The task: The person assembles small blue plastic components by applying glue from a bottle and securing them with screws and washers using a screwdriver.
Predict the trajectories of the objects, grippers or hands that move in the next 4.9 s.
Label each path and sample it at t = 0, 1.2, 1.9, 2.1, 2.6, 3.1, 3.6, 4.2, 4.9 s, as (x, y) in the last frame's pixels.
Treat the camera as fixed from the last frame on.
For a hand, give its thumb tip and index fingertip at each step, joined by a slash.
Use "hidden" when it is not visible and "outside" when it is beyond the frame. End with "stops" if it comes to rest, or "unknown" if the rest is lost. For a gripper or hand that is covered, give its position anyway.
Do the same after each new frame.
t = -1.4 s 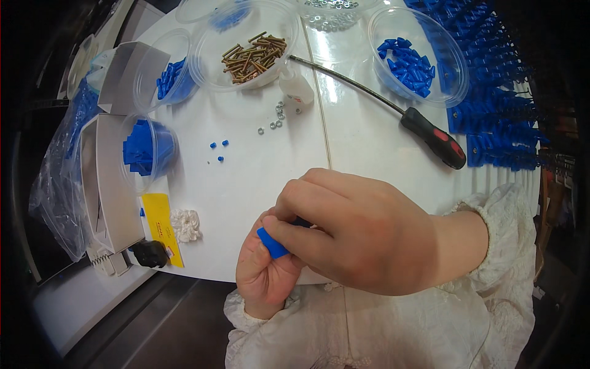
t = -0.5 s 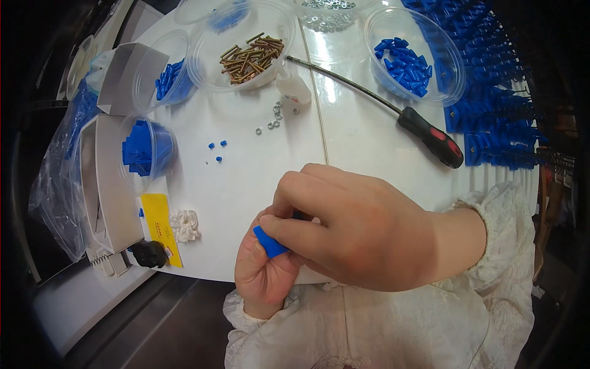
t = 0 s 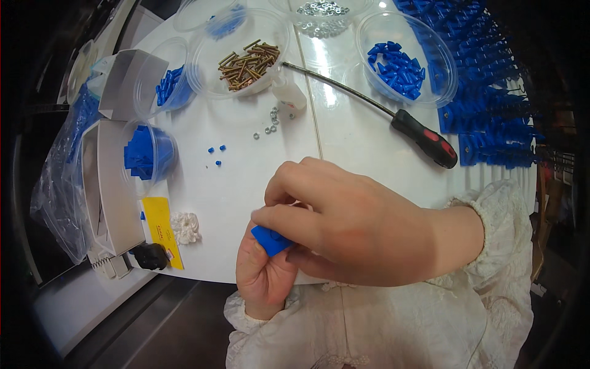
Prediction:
blue square plastic base: (272, 238) (264, 225) (265, 226) (267, 227) (271, 225) (271, 229) (274, 228) (276, 229) (272, 233)
left hand: (248, 243)/(268, 203) (240, 242)/(249, 198) (243, 243)/(249, 199) (244, 245)/(250, 201) (270, 247)/(241, 206) (282, 246)/(251, 213) (285, 244)/(256, 215) (288, 245)/(260, 216) (255, 238)/(247, 226)
right hand: (301, 241)/(276, 223) (301, 191)/(288, 185) (292, 227)/(303, 226) (293, 226)/(305, 227) (296, 226)/(310, 227) (298, 232)/(312, 229) (301, 231)/(314, 228) (296, 225)/(307, 222) (295, 230)/(294, 225)

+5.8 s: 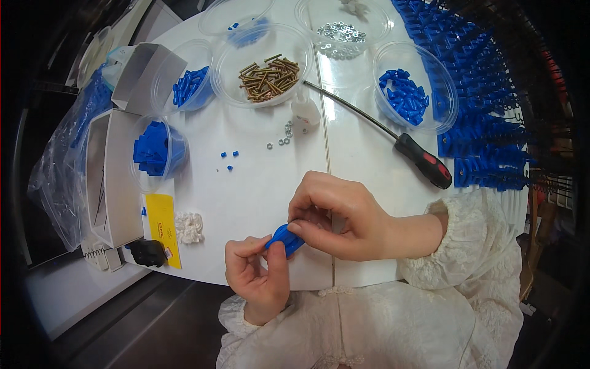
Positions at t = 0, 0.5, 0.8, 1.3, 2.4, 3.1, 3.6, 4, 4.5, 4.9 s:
blue square plastic base: (286, 240) (285, 239) (286, 234) (283, 229) (277, 229) (273, 229) stops
left hand: (276, 245)/(261, 242) (275, 243)/(262, 241) (274, 239)/(259, 234) (282, 237)/(267, 231) (279, 236)/(262, 235) (270, 238)/(253, 237) (271, 237)/(256, 238) (271, 238)/(257, 239) (267, 239)/(251, 238) (266, 237)/(251, 235)
right hand: (299, 226)/(301, 219) (299, 226)/(301, 219) (301, 225)/(301, 216) (302, 231)/(292, 221) (295, 230)/(284, 219) (297, 226)/(285, 214) stops

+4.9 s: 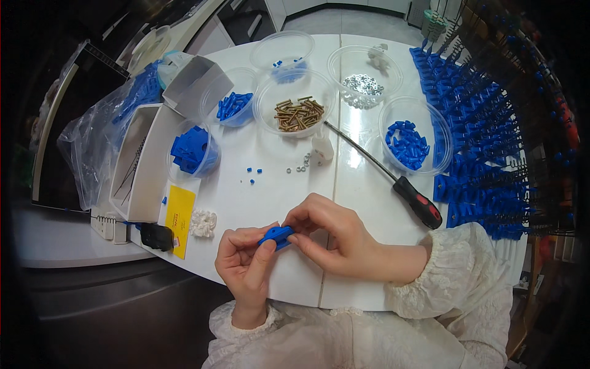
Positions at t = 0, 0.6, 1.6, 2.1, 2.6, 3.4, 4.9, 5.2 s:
left hand: (270, 243)/(257, 239) (283, 242)/(262, 209) (281, 240)/(269, 214) (282, 241)/(270, 216) unknown

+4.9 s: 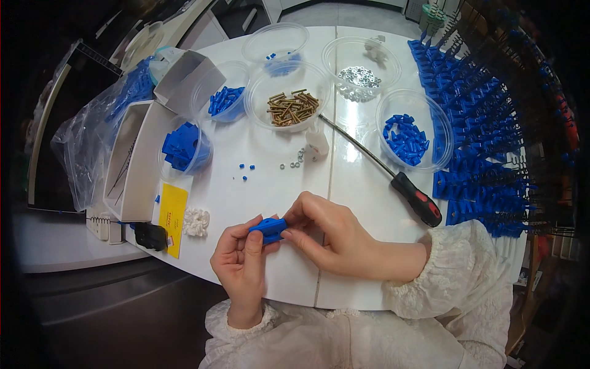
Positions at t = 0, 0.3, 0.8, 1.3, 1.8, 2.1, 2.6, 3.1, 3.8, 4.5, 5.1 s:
blue square plastic base: (268, 230) (268, 230) (266, 232) (267, 242) (279, 227) stops
left hand: (253, 232)/(258, 219) (256, 233)/(258, 220) (255, 239)/(255, 223) (263, 256)/(244, 220) (278, 240)/(265, 216) (277, 241)/(267, 220) (275, 239)/(264, 223) (275, 239)/(264, 224) (247, 236)/(237, 214) (219, 102)/(218, 95) (238, 205)/(238, 187)
right hand: (291, 234)/(293, 222) (290, 235)/(294, 222) (288, 238)/(289, 226) (288, 249)/(283, 222) (298, 239)/(290, 217) (296, 239)/(283, 216) (294, 236)/(286, 221) (296, 238)/(288, 224) (292, 237)/(290, 218) (292, 226)/(291, 211) (301, 221)/(292, 203)

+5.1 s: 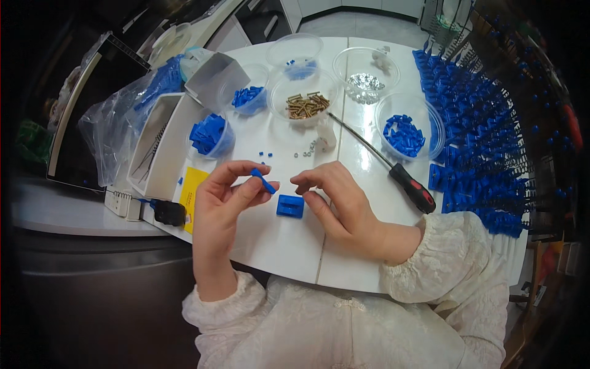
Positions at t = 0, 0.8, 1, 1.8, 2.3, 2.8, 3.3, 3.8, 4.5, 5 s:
blue square plastic base: (290, 206) (290, 206) (289, 207) (288, 210) (287, 210) (282, 214) (262, 210) (246, 216) (236, 220) (249, 194)
slim blue plastic connector: (264, 181) (301, 186) (298, 192) (293, 201) (287, 203) (279, 199) (253, 205) (234, 212) (221, 212) (238, 187)
small white glue bottle: (325, 137) (325, 137) (325, 137) (325, 137) (325, 137) (325, 137) (325, 137) (325, 133) (270, 171) (269, 169)
left hand: (257, 179)/(258, 165) (292, 221)/(280, 190) (292, 220)/(281, 192) (288, 217)/(281, 198) (289, 219)/(281, 195) (289, 225)/(277, 196) (260, 210)/(255, 197) (242, 215)/(239, 203) (223, 222)/(230, 209) (234, 198)/(235, 184)
right hand: (308, 198)/(302, 181) (305, 198)/(295, 180) (301, 200)/(293, 185) (301, 205)/(290, 198) (302, 211)/(286, 200) (296, 217)/(282, 203) (311, 171)/(322, 154) (325, 137)/(330, 121) (286, 172)/(284, 152) (311, 106)/(309, 98)

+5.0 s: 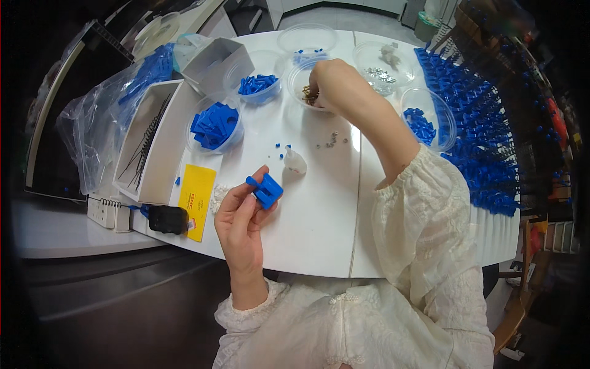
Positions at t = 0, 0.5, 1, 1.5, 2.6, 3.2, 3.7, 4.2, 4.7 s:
blue square plastic base: (268, 192) (267, 194) (270, 197) (314, 212) (318, 216) (330, 218) (346, 231) stops
slim blue plastic connector: (255, 184) (251, 184) (251, 186) (300, 198) (343, 185) (343, 185) (343, 185) (335, 190) (334, 229)
brass screw: hidden hidden hidden (323, 219) hidden (339, 219) (353, 233) (355, 228) (354, 227)
left hand: (251, 198)/(251, 182) (251, 200)/(246, 183) (258, 210)/(248, 188) (317, 231)/(295, 204) (308, 220)/(303, 186) (328, 232)/(317, 210) (322, 204)/(332, 188) (326, 204)/(329, 193) (316, 239)/(320, 224)
right hand: (321, 97)/(317, 89) (323, 87)/(318, 82) (298, 191)/(287, 180) (338, 234)/(341, 229) (337, 227)/(337, 219) (352, 220)/(354, 210) (364, 236)/(368, 228) (361, 232)/(364, 223) (361, 230)/(364, 222)

